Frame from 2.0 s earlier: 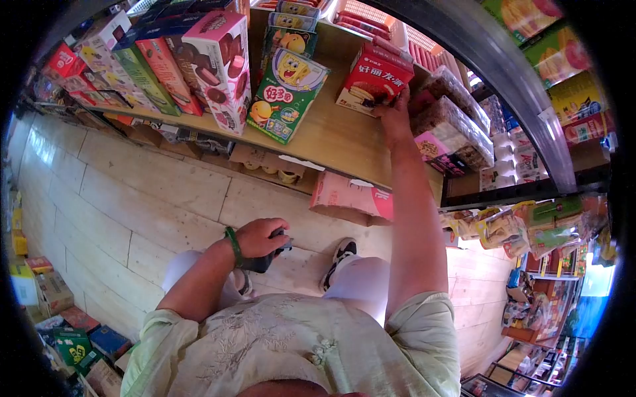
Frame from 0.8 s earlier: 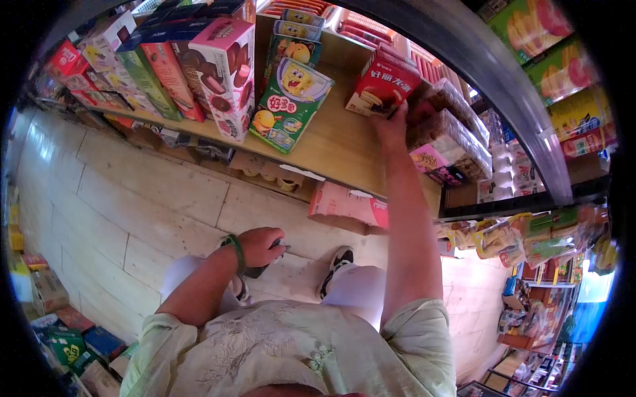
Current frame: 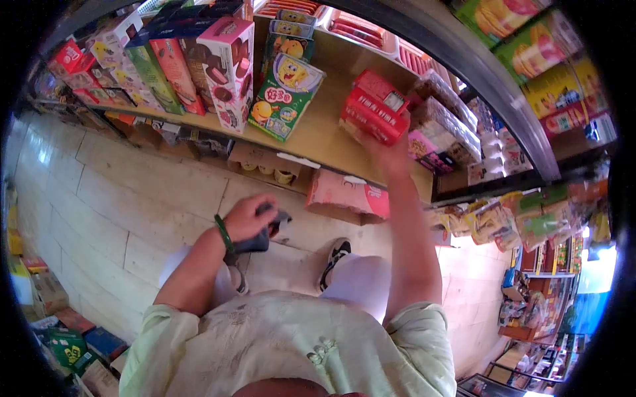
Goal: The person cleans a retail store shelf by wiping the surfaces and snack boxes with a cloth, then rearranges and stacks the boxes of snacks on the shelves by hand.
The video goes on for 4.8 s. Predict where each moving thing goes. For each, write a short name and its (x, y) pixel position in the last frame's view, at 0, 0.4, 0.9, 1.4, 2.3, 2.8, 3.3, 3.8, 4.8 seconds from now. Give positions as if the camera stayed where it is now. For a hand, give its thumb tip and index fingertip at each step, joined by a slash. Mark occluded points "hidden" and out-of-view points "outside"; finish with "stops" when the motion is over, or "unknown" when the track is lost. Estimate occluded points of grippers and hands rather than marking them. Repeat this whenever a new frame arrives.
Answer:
gray cleaning cloth: (260, 234) (266, 228) (283, 212) (300, 294) (258, 225) (268, 221) (268, 223) (267, 223) (278, 225)
pair of red Choco Pie boxes: (376, 109) (361, 211) (363, 284) (338, 312) (373, 86) (377, 78) stops
left hand: (274, 216)/(274, 207) (248, 214)/(253, 170) (266, 214)/(270, 199) (298, 288)/(311, 278) (263, 218)/(264, 210) (266, 220)/(267, 212) (266, 224)/(266, 215) (265, 223)/(266, 215) (275, 226)/(276, 218)
right hand: (359, 132)/(389, 104) (362, 219)/(393, 184) (363, 278)/(394, 235) (356, 281)/(346, 273) (369, 99)/(379, 80) (369, 93)/(377, 76) (366, 104)/(387, 86) (378, 105)/(386, 91) (392, 93)/(397, 94)

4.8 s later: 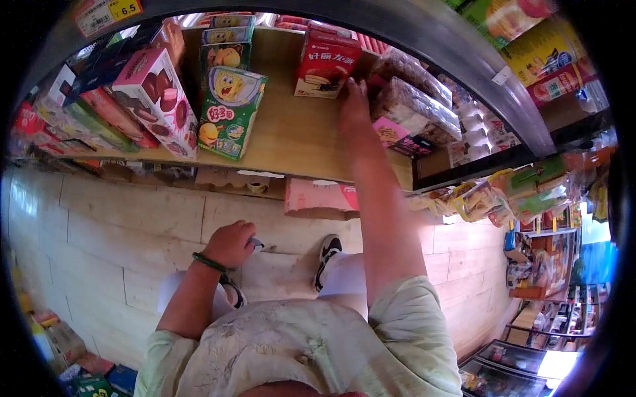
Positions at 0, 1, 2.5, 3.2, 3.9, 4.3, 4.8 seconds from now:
gray cleaning cloth: (254, 243) (256, 246) (217, 243) (215, 245) (211, 247) (206, 249) (199, 256)
left hand: (252, 245)/(251, 236) (254, 248)/(253, 237) (254, 250)/(251, 241) (253, 251)/(250, 243) (252, 252)/(249, 243) (248, 250)/(246, 242) (242, 252)/(240, 244)
right hand: (350, 79)/(357, 79) (415, 82)/(423, 63) (326, 67)/(319, 13) (346, 80)/(332, 36) (344, 78)/(329, 26) (255, 101)/(277, 55) (236, 126)/(244, 114)

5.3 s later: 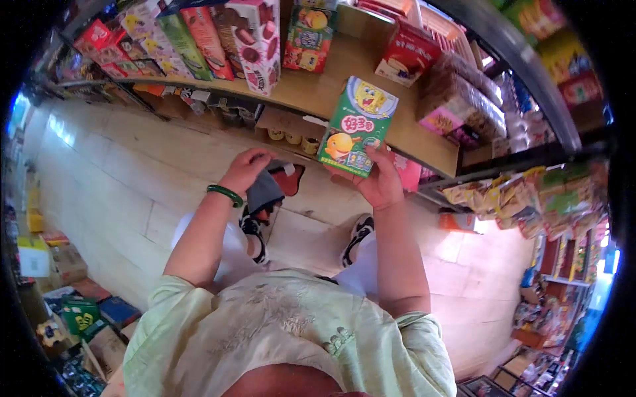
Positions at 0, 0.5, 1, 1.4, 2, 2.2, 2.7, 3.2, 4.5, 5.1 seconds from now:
gray cleaning cloth: (270, 187) (326, 186) (304, 186) (265, 208) (239, 202) (254, 195) (258, 193) (264, 183) (215, 180) (255, 189)
green SpongeBob snack box: (358, 126) (369, 156) (349, 207) (336, 192) (363, 112) (389, 92) (401, 77) (407, 74) stops
bunch of three green snack boxes: (310, 35) (310, 35) (310, 35) (310, 35) (310, 35) (310, 35) (310, 35) (310, 35) (314, 31) (347, 115)
left hand: (267, 160)/(271, 159) (318, 168)/(326, 140) (316, 142)/(322, 125) (264, 174)/(274, 159) (248, 181)/(254, 173) (262, 177)/(269, 169) (266, 177)/(270, 170) (262, 183)/(265, 176) (253, 183)/(253, 177) (261, 179)/(262, 166)
right hand: (368, 148)/(362, 128) (373, 187)/(374, 152) (362, 231)/(352, 197) (366, 207)/(359, 182) (370, 146)/(373, 120) (390, 124)/(396, 103) (399, 102)/(412, 87) (363, 112)/(381, 93) (309, 32)/(324, 15) (338, 143)/(391, 91)

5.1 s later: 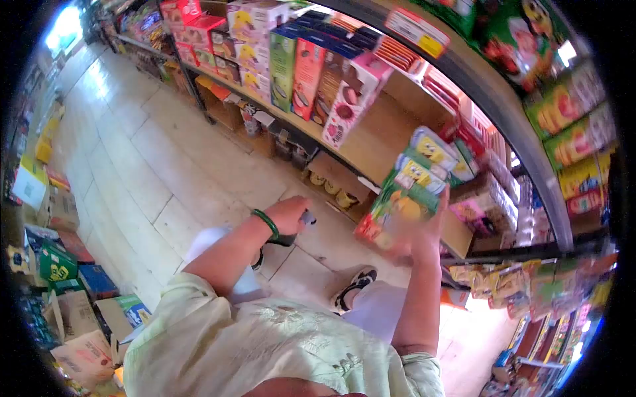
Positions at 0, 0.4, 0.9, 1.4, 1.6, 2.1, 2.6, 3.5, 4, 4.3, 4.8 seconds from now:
gray cleaning cloth: (294, 226) (315, 233) (395, 154) (368, 112) (361, 103) (395, 120) (388, 156) (367, 111) (392, 148) (390, 163) (388, 155)
bunch of three green snack boxes: (407, 194) (378, 249) (417, 244) (410, 234) (409, 230) (402, 232) (389, 262) (397, 252) (392, 261) (400, 274) (411, 264)
left hand: (303, 219)/(307, 207) (321, 209)/(323, 203) (408, 179)/(406, 154) (387, 115)/(378, 104) (378, 104)/(371, 97) (411, 137)/(417, 133) (383, 184)/(398, 175) (383, 117)/(381, 108) (394, 169)/(407, 159) (383, 190)/(401, 180) (398, 163)/(411, 155)
right hand: (396, 214)/(443, 182) (381, 279)/(402, 224) (412, 273)/(437, 227) (411, 272)/(429, 221) (413, 268)/(429, 216) (403, 268)/(424, 218) (402, 295)/(407, 237) (411, 285)/(411, 229) (408, 293)/(405, 237) (418, 303)/(409, 244) (430, 298)/(418, 241)

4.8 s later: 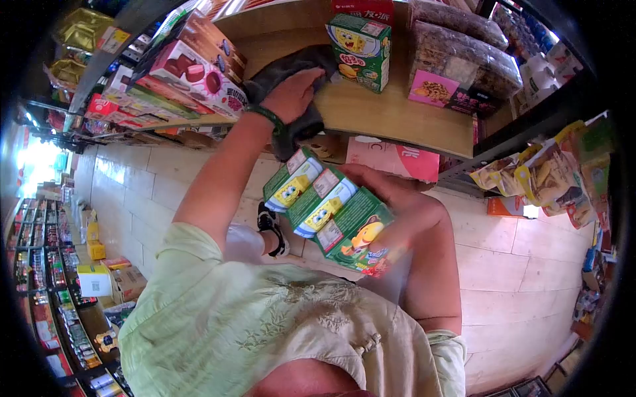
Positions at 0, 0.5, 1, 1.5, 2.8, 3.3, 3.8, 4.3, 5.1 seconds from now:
gray cleaning cloth: (291, 89) (298, 56) (288, 79) (298, 98) (276, 221) (185, 166) (223, 182) (185, 168) (258, 229)
bunch of three green snack boxes: (330, 211) (327, 202) (334, 213) (334, 242) (307, 139) (284, 169) (277, 214) (281, 197) (303, 170)
left hand: (310, 89)/(320, 72) (325, 45)/(332, 37) (306, 80)/(317, 64) (311, 121)/(327, 100) (279, 192)/(288, 183) (141, 137)/(151, 127) (226, 148)/(215, 132) (138, 119)/(132, 112) (263, 193)/(258, 176)
right hand: (378, 253)/(340, 173) (364, 235)/(330, 172) (371, 243)/(338, 174) (376, 277)/(333, 201) (311, 176)/(323, 129) (309, 217)/(321, 130) (306, 256)/(304, 161) (301, 235)/(306, 149) (306, 211)/(326, 132)

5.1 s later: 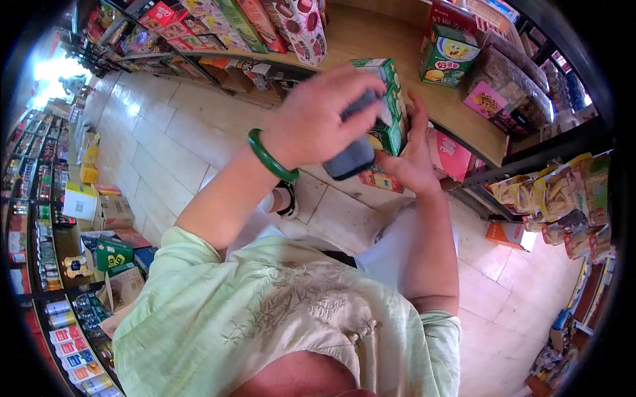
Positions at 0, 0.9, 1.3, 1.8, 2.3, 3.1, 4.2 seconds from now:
gray cleaning cloth: (355, 139) (303, 167) (307, 165) (300, 157) (277, 146) (280, 149) (288, 137)
bunch of three green snack boxes: (382, 117) (384, 75) (374, 23) (378, 27) (380, 28) (398, 34) (373, 27)
left hand: (374, 108)/(379, 91) (327, 156)/(336, 128) (326, 151)/(328, 137) (321, 150)/(323, 136) (318, 155)/(319, 145) (320, 152)/(317, 148) (322, 153)/(320, 144)
right hand: (372, 154)/(410, 95) (371, 96)/(416, 67) (361, 33)/(401, 8) (374, 34)/(397, 23) (374, 48)/(393, 36) (388, 57)/(402, 44) outside

